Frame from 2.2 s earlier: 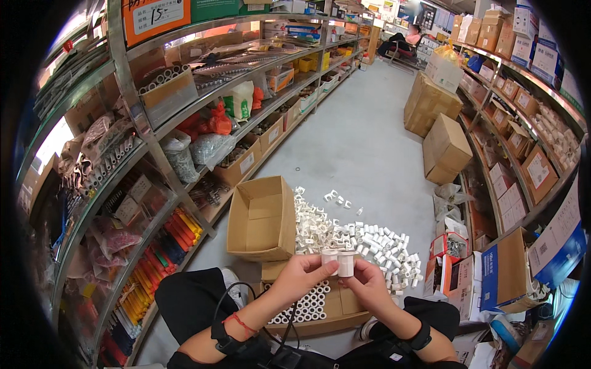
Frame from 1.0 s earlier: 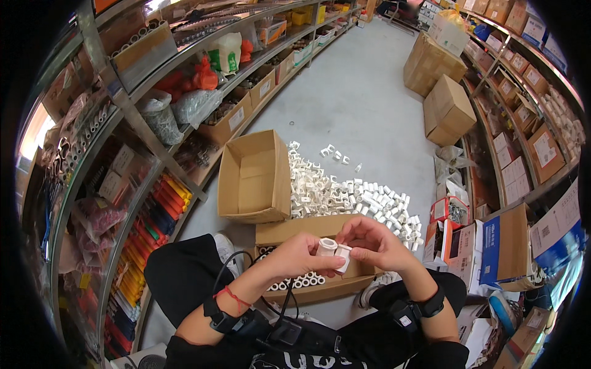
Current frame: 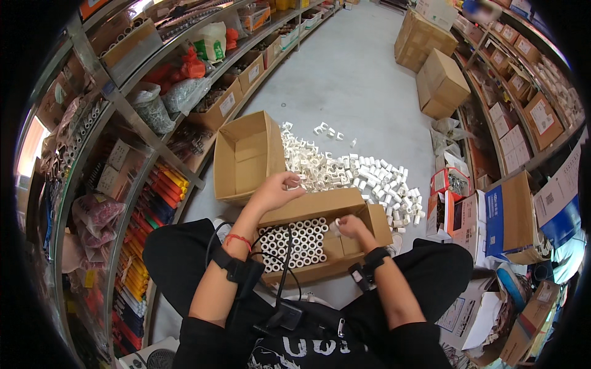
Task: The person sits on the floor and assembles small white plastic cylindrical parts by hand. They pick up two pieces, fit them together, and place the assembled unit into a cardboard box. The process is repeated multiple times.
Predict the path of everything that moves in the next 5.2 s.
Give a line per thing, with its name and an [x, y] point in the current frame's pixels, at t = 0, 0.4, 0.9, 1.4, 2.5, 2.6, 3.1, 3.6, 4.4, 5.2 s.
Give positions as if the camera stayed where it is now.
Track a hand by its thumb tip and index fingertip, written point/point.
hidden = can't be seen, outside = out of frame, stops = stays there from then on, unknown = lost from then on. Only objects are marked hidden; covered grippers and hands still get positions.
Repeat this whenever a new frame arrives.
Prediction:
white plastic pipe coupling: [335, 227] [334, 241] [329, 241] [335, 241] [332, 248] [331, 248] [328, 248] hidden hidden hidden
left hand: [304, 192]/[299, 180] [283, 207]/[287, 211] [262, 198]/[268, 204] [285, 137]/[288, 142] [319, 240]/[315, 243] [317, 233]/[314, 236] [299, 213]/[299, 216] [291, 209]/[291, 214] [274, 198]/[276, 202] [159, 132]/[176, 120]
right hand: [339, 230]/[337, 227] [329, 247]/[330, 238] [325, 249]/[325, 238] [333, 240]/[335, 240] [328, 248]/[332, 251] [328, 248]/[332, 251] [328, 247]/[332, 251] [327, 239]/[331, 243] [332, 235]/[335, 237] [279, 244]/[287, 242]

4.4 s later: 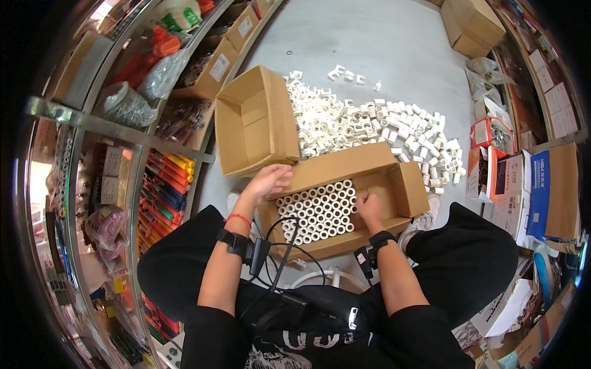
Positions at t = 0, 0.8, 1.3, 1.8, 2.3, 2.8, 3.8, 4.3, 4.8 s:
left hand: [284, 166]/[288, 168] [112, 148]/[129, 124] [102, 156]/[117, 132] [115, 151]/[131, 127] [125, 143]/[141, 122] [107, 147]/[122, 124] [182, 187]/[211, 173] [299, 180]/[310, 180] [310, 205]/[318, 205]
right hand: [359, 196]/[363, 198] [293, 222]/[302, 218] [395, 167]/[419, 163] [388, 189]/[407, 208] [387, 267]/[398, 263] [305, 219]/[303, 205] outside/[251, 362] outside [380, 363]/[373, 366]

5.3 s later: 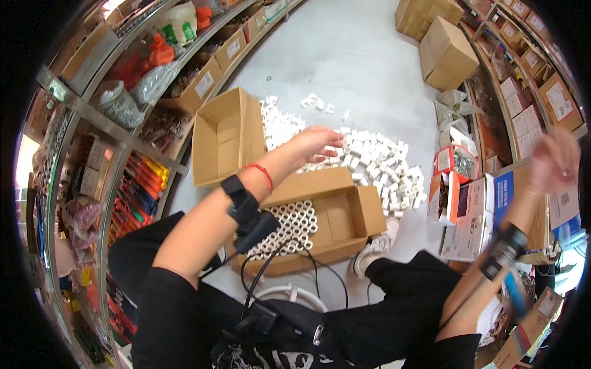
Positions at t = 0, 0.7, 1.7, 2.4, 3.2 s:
left hand: [341, 135]/[341, 141] [322, 138]/[321, 134] [332, 166]/[334, 147] [329, 171]/[333, 154] [296, 97]/[314, 109]
right hand: [573, 182]/[575, 164] [347, 153]/[343, 143] [343, 155]/[340, 147] [340, 158]/[339, 158] [353, 171]/[355, 167]

